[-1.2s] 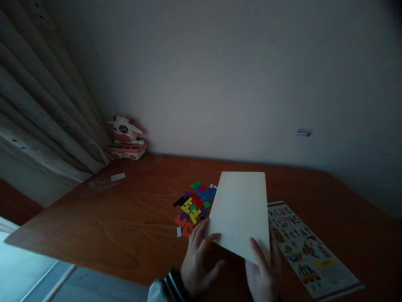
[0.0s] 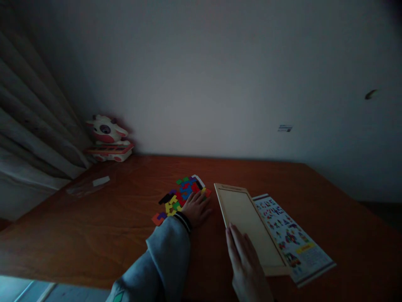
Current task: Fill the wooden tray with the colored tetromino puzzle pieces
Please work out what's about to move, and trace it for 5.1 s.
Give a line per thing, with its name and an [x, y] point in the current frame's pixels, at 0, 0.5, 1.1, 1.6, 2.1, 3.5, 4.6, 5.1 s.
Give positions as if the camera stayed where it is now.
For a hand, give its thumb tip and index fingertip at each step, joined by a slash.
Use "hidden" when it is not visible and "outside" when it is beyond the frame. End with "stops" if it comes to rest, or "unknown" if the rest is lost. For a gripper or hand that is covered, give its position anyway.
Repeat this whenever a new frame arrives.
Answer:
wooden puzzle tray: [250, 228] [216, 220] [223, 220] [229, 220] [223, 222] stops
pile of colored puzzle pieces: [180, 197] [166, 194] [170, 194] [172, 199] [176, 199] [174, 201] [173, 196] [173, 196]
orange U-shaped piece: hidden hidden hidden hidden hidden hidden [166, 233] [165, 244]
orange U-shaped piece: hidden hidden hidden hidden hidden [183, 233] [180, 245] [174, 264]
left hand: [211, 212]/[210, 199] [185, 202]/[188, 194] [183, 201]/[185, 196] [158, 229]/[158, 217] [181, 228]/[182, 213] [184, 215]/[187, 206] [161, 246]/[168, 237] [171, 246]/[170, 232]
right hand: [242, 260]/[228, 232] [181, 242]/[190, 222] [232, 246]/[234, 231] [236, 245]/[239, 233] [230, 251]/[234, 234] [230, 252]/[231, 237] [183, 264]/[174, 255] [181, 269]/[171, 262]

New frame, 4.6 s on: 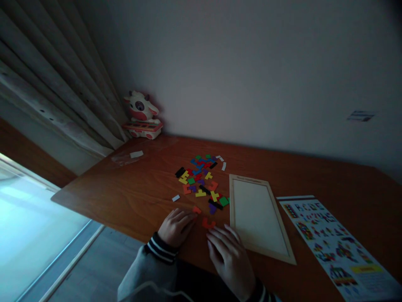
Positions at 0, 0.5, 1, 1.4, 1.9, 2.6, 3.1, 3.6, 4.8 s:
orange U-shaped piece: [196, 211] [195, 220] [210, 220] [241, 229] [241, 230] [244, 231] [243, 236] [241, 236] [239, 237]
orange U-shaped piece: [208, 224] [203, 239] [243, 236] [273, 233] [278, 233] [268, 235] [269, 239] [267, 243] [273, 247]
left hand: [192, 221]/[198, 215] [200, 223]/[200, 210] [215, 226]/[209, 212] [250, 239]/[244, 223] [239, 242]/[243, 233] [245, 254]/[248, 235] [246, 253]/[247, 238] [238, 243]/[243, 236] [226, 236]/[229, 234]
right hand: [214, 242]/[205, 232] [213, 246]/[203, 238] [228, 253]/[221, 244] [282, 245]/[281, 232] [286, 244]/[285, 230] [278, 245]/[274, 237] [282, 243]/[273, 235] [278, 247]/[271, 236] [270, 251]/[267, 242]

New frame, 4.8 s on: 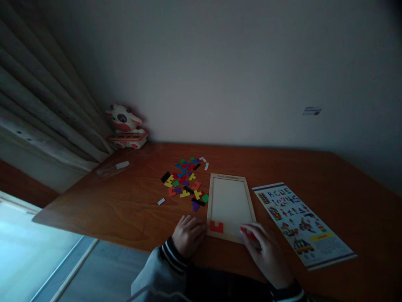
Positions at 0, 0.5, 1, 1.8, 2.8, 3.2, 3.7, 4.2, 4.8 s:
orange U-shaped piece: hidden hidden [195, 224] hidden [195, 218] [213, 218] [228, 228] stops
left hand: [205, 229]/[208, 227] [188, 234]/[195, 228] [197, 228]/[197, 216] [203, 248]/[206, 241] [190, 228]/[199, 221] [213, 229]/[215, 220] [227, 243]/[230, 229] [226, 241]/[228, 228] [201, 206]/[204, 197]

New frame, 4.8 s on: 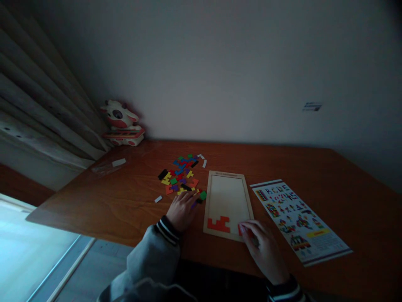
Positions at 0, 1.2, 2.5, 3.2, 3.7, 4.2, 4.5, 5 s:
orange U-shaped piece: [193, 183] [205, 189] [240, 225] [236, 226] stops
left hand: [198, 204]/[201, 194] [209, 194]/[207, 186] [226, 216]/[232, 213] [222, 209]/[227, 208] [210, 173]/[211, 166] [202, 180]/[207, 181] [199, 185]/[204, 184] [223, 210]/[226, 209]

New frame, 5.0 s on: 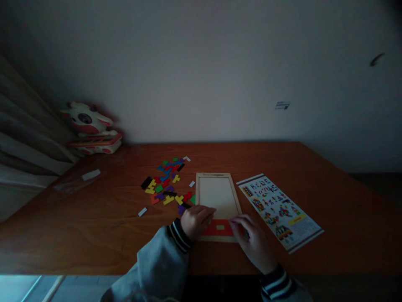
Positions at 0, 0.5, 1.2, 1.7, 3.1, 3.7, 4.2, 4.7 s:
yellow T-shaped piece: [180, 200] [180, 200] [180, 200] [180, 200] [180, 200] [172, 203] [173, 216] [177, 219]
yellow puzzle piece: [168, 200] [168, 200] [168, 200] [168, 200] [168, 200] [162, 206] hidden hidden
left hand: [212, 215]/[215, 212] [223, 242]/[227, 239] [224, 244]/[225, 240] [224, 245]/[224, 237] [188, 224]/[190, 214] [179, 218]/[177, 207] [173, 221]/[172, 211] [171, 221]/[175, 216]
right hand: [234, 225]/[231, 224] [233, 227]/[230, 224] [233, 228]/[230, 226] [231, 231]/[228, 219] [244, 229]/[235, 217] [243, 228]/[236, 214] [241, 225]/[237, 213] [241, 224]/[239, 211]

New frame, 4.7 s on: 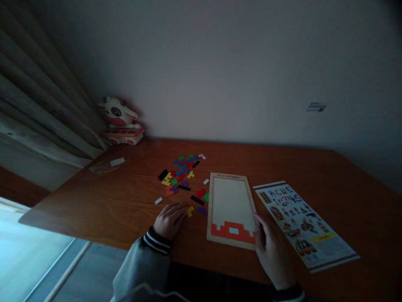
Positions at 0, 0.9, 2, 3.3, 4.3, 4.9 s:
yellow T-shaped piece: [190, 211] [190, 211] [190, 211] [181, 211] [191, 217] [184, 219]
left hand: [184, 213]/[188, 209] [185, 213]/[189, 209] [184, 214]/[188, 211] [182, 215]/[183, 209] [188, 221]/[190, 217] [187, 222]/[185, 216]
right hand: [256, 229]/[254, 215] [217, 227]/[213, 212] [245, 236]/[251, 215] [242, 235]/[250, 218] [244, 234]/[251, 220] [245, 237]/[250, 222]

